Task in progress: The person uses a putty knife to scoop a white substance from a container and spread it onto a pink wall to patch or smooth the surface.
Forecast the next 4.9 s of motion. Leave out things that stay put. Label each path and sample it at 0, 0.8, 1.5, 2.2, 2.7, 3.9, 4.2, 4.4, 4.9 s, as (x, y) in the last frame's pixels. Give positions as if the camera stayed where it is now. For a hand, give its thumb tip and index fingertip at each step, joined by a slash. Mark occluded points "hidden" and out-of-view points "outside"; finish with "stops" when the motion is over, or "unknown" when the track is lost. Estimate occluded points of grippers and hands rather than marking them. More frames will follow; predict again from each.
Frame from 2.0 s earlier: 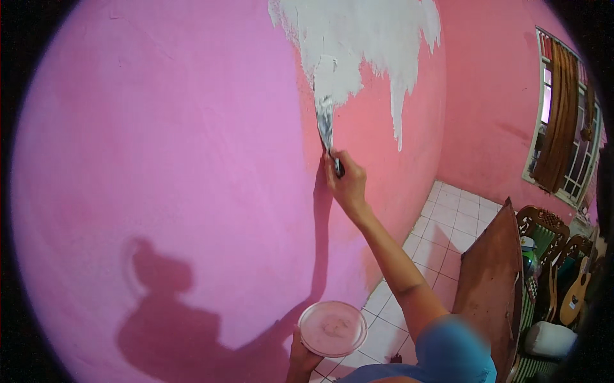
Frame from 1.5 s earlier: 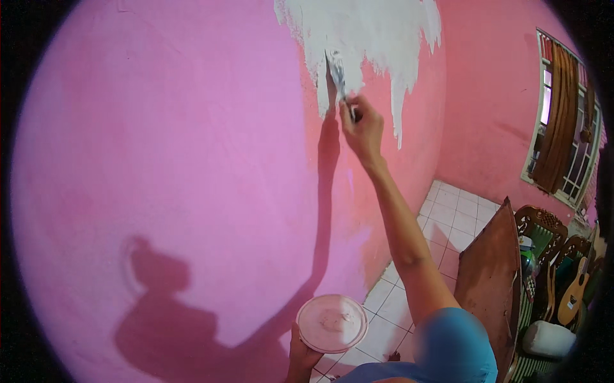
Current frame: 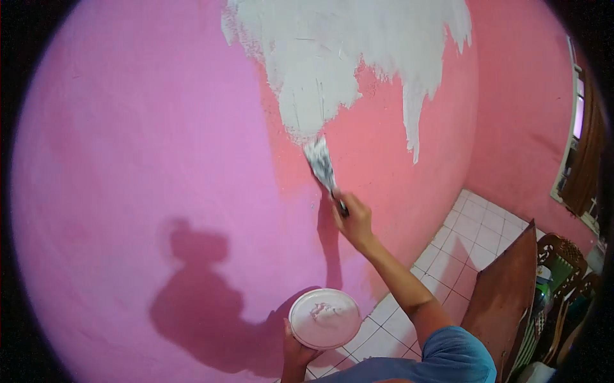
metal putty knife with black handle: (327, 178) (425, 145) (414, 165) (401, 149) outside (97, 70) (81, 124) (79, 87) (129, 144)
round plastic lid with white putty: (325, 319) (425, 255) (412, 281) (376, 297) (277, 349) (219, 367) (207, 367) (199, 367) (218, 332)
left hand: (287, 318)/(315, 308) (397, 267)/(407, 252) (381, 295)/(396, 280) (332, 306)/(356, 289) (235, 340)/(261, 331) (187, 351)/(209, 348) unknown
right hand: (335, 194)/(337, 186) (432, 160)/(434, 153) (420, 180)/(423, 172) (405, 168)/(408, 160) outside (98, 87)/(110, 80) (85, 144)/(94, 138) (81, 101)/(92, 93) (140, 173)/(147, 164)

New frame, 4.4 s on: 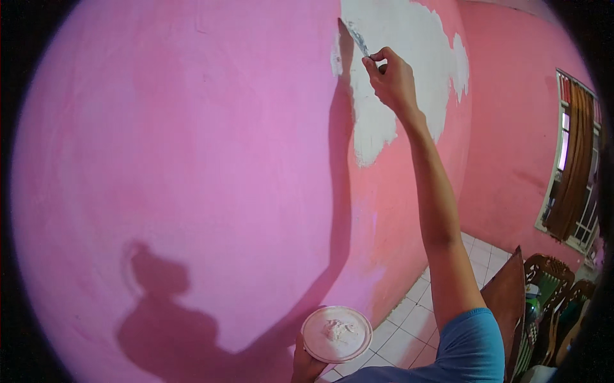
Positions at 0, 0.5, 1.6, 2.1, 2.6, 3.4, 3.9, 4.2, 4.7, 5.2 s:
metal putty knife with black handle: (363, 47) (384, 109) (486, 145) (486, 40) (467, 77) (441, 112) (443, 39) (453, 82) (432, 80) (426, 27)
round plastic lid with white putty: (337, 334) (347, 294) (480, 259) (492, 256) (472, 266) (444, 270) (449, 281) (441, 284) hidden hidden
left hand: (300, 327)/(324, 316) (312, 295)/(336, 285) (469, 264)/(469, 256) (485, 260)/(479, 255) (460, 272)/(462, 264) (430, 274)/(434, 267) (431, 282)/(435, 274) (423, 293)/(423, 282) unknown
right hand: (366, 59)/(375, 62) (390, 129)/(398, 126) (490, 159)/(492, 154) (485, 47)/(486, 47) (468, 92)/(472, 90) (446, 127)/(449, 124) (445, 50)/(446, 52) (456, 94)/(459, 95) (434, 84)/(438, 84) (426, 33)/(429, 35)

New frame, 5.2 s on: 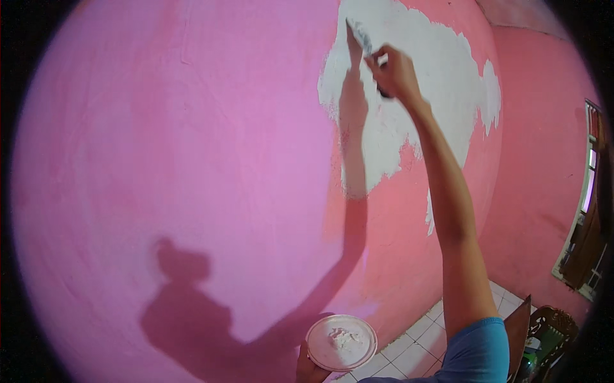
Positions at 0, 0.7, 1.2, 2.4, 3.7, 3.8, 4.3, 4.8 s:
metal putty knife with black handle: (368, 52) (364, 38) (366, 45) (340, 171) (365, 229) (386, 197) (353, 205) (347, 129)
round plastic lid with white putty: hidden hidden hidden (331, 335) (358, 340) (359, 337) (343, 338) (293, 338)
right hand: (367, 59)/(376, 61) (361, 46)/(369, 47) (358, 52)/(369, 55) (342, 189)/(350, 184) (368, 243)/(374, 237) (382, 211)/(389, 207) (347, 215)/(356, 212) (338, 132)/(348, 133)

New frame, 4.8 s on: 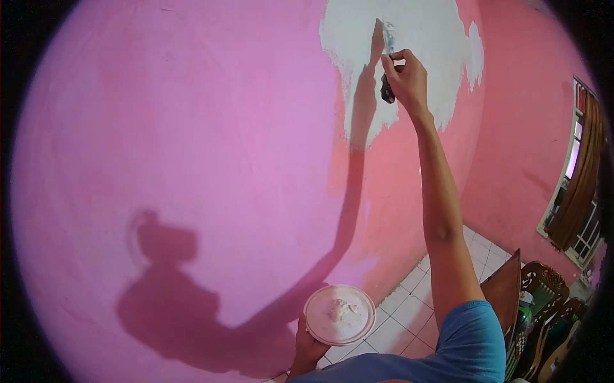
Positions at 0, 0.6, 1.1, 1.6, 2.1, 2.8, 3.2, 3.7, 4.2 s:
metal putty knife with black handle: (390, 57) (296, 115) (274, 189) (298, 142) (395, 130) (423, 177) (472, 95) (436, 176) (402, 125)
round plastic lid with white putty: (340, 315) (300, 308) (274, 302) (283, 304) (351, 261) (418, 254) (450, 252) (430, 266) (375, 272)
right hand: (381, 60)/(389, 62) (289, 130)/(299, 129) (273, 196)/(279, 194) (294, 150)/(302, 148) (389, 137)/(393, 139) (423, 189)/(427, 183) (469, 96)/(471, 97) (438, 188)/(440, 182) (397, 130)/(403, 130)

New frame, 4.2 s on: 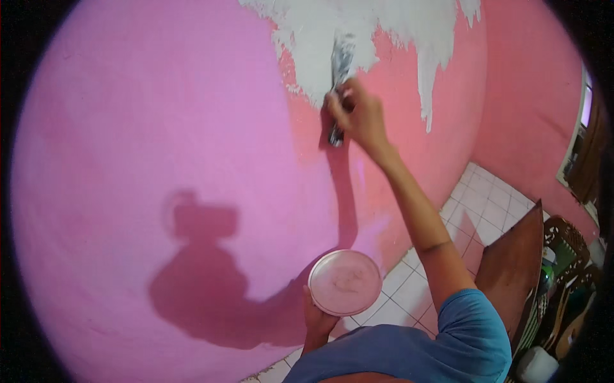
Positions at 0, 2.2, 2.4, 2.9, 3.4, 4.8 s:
metal putty knife with black handle: (340, 86) (379, 153) (430, 68) (417, 138) (396, 115) (331, 159)
round plastic lid with white putty: (345, 282) (430, 253) (446, 257) (448, 263) (434, 274) (366, 289)
left hand: (307, 289)/(332, 277) (409, 256)/(417, 246) (430, 261)/(429, 252) (427, 272)/(431, 257) (401, 283)/(417, 267) (324, 289)/(351, 277)
right hand: (332, 97)/(344, 93) (387, 174)/(388, 165) (424, 88)/(427, 82) (427, 164)/(428, 150) (400, 143)/(399, 129) (335, 183)/(338, 175)

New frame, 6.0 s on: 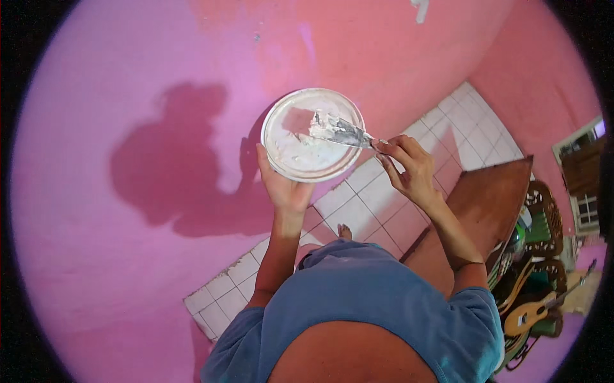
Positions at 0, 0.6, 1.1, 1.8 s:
metal putty knife with black handle: (365, 141) (227, 132) (148, 125) (146, 129)
round plastic lid with white putty: (313, 135) (189, 111) (140, 112) (137, 118)
left hand: (257, 144)/(289, 121) (157, 119)/(181, 101) (127, 114)/(142, 102) (122, 122)/(137, 110)
right hand: (382, 153)/(377, 141) (243, 149)/(229, 137) (149, 132)/(145, 123) (151, 135)/(141, 128)

